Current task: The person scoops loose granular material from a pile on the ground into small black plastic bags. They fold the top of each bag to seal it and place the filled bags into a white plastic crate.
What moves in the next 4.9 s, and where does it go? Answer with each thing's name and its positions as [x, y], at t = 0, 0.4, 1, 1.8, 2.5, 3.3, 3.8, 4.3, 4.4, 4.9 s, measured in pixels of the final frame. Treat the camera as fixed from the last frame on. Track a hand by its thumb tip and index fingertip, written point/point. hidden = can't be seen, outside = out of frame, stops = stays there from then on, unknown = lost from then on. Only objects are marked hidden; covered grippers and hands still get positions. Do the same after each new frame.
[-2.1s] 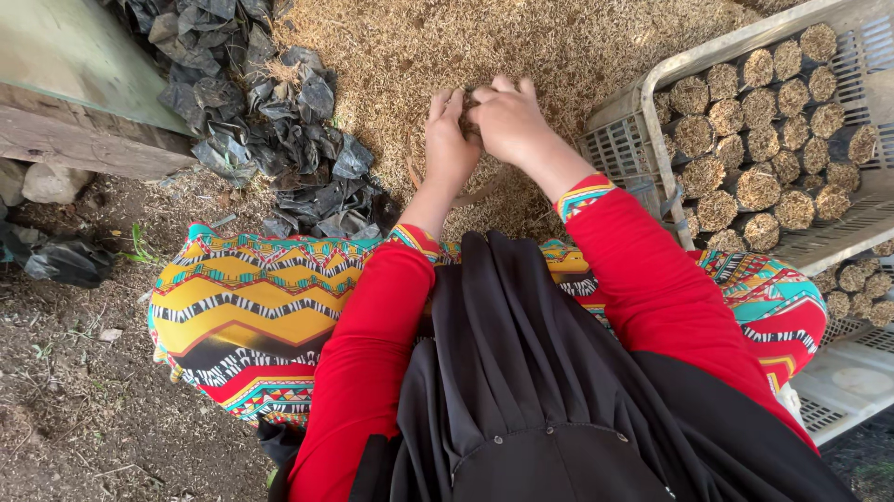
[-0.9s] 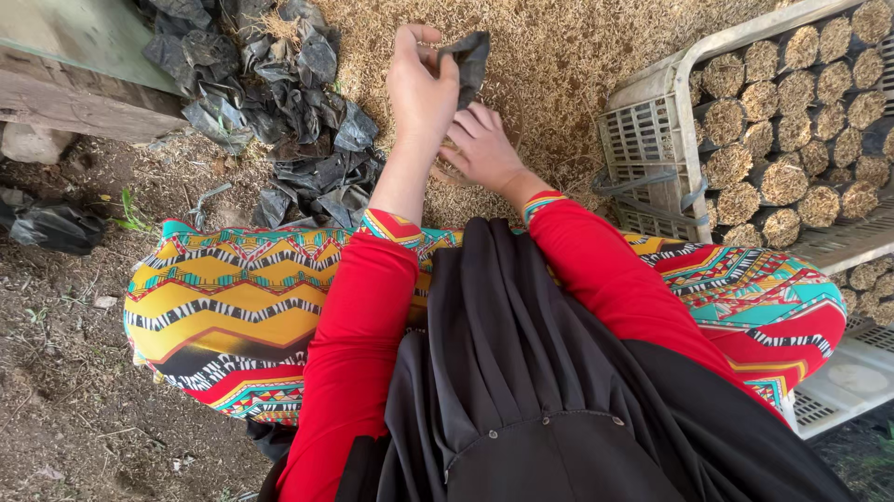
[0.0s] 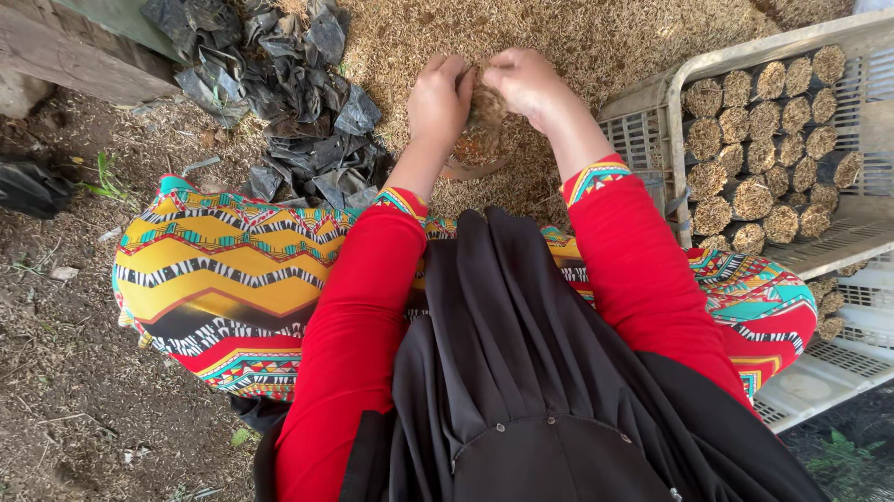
small black plastic bag: [479, 100] [478, 92] [490, 98] [486, 91] [469, 90] [481, 95] [461, 95] stops
left hand: [469, 72]/[461, 76] [457, 91]/[444, 81] [472, 76]/[473, 68] [463, 77]/[464, 63] [469, 100]/[447, 82] [464, 97]/[449, 109] [447, 88]/[447, 87] [470, 85]/[450, 63] [476, 92]/[471, 80] [460, 102]/[463, 80]
right hand: [482, 75]/[482, 66] [548, 67]/[525, 69] [479, 73]/[499, 54] [500, 84]/[493, 59] [540, 101]/[556, 93] [507, 54]/[499, 36] [477, 114]/[464, 105] [549, 95]/[553, 95] [530, 79]/[549, 82] [494, 86]/[491, 80]

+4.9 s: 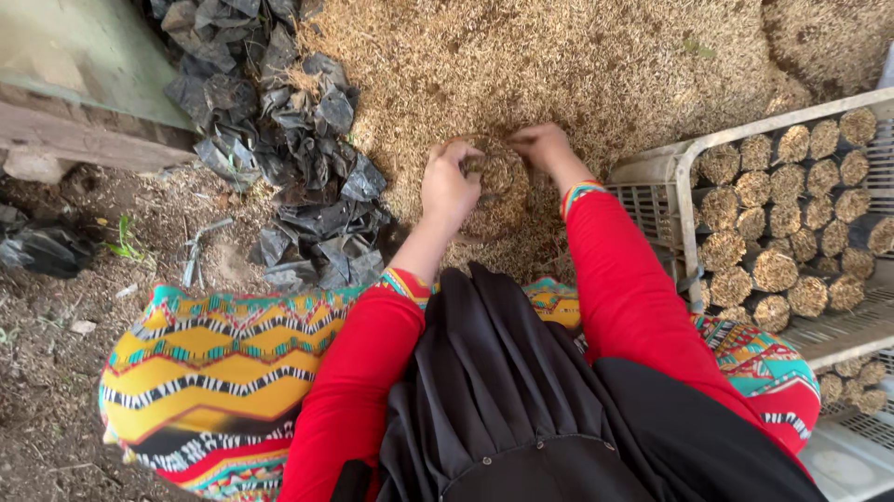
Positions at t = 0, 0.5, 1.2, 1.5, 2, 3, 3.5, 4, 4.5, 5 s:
left hand: [474, 174]/[477, 154] [478, 166]/[476, 174] [482, 151]/[451, 151] [486, 155]/[476, 135] [482, 164]/[459, 153] [476, 169]/[473, 177] [476, 170]/[468, 151] [474, 174]/[464, 175] [472, 168]/[464, 165] [482, 162]/[469, 143]
right hand: [510, 149]/[507, 141] [508, 152]/[495, 133] [557, 135]/[542, 129] [543, 168]/[570, 165] [531, 146]/[527, 127] [525, 143]/[514, 131] [502, 150]/[504, 152] [501, 141]/[499, 135] [484, 167]/[485, 152] [509, 152]/[521, 150]

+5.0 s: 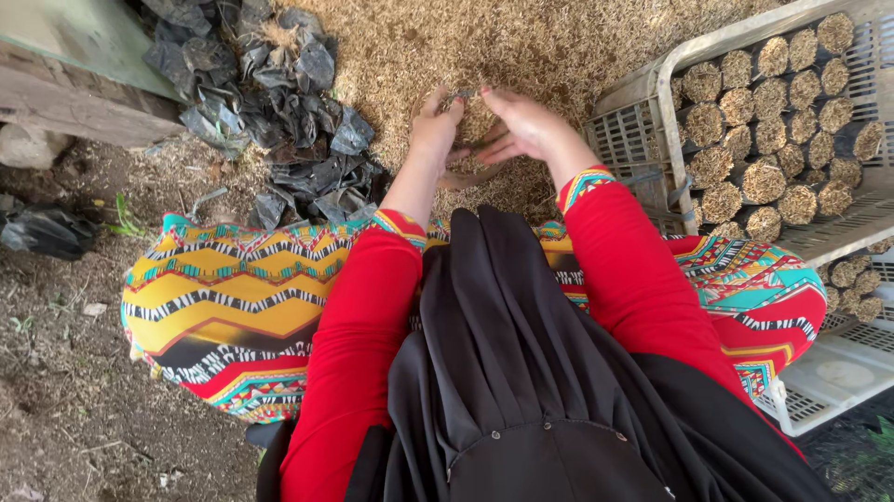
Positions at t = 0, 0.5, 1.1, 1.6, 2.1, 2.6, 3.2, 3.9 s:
left hand: [460, 102]/[447, 88] [461, 114]/[449, 108] [454, 116]/[449, 96] [422, 116]/[420, 112] [454, 110]/[443, 127] [447, 110]/[454, 119] [465, 99]/[437, 72] [463, 111]/[447, 78]
right hand: [485, 88]/[498, 91] [464, 105]/[474, 90] [483, 101]/[475, 92] [512, 108]/[516, 97] [525, 68]/[518, 58] [470, 115]/[457, 109] [499, 85]/[498, 78] [467, 95]/[460, 71]

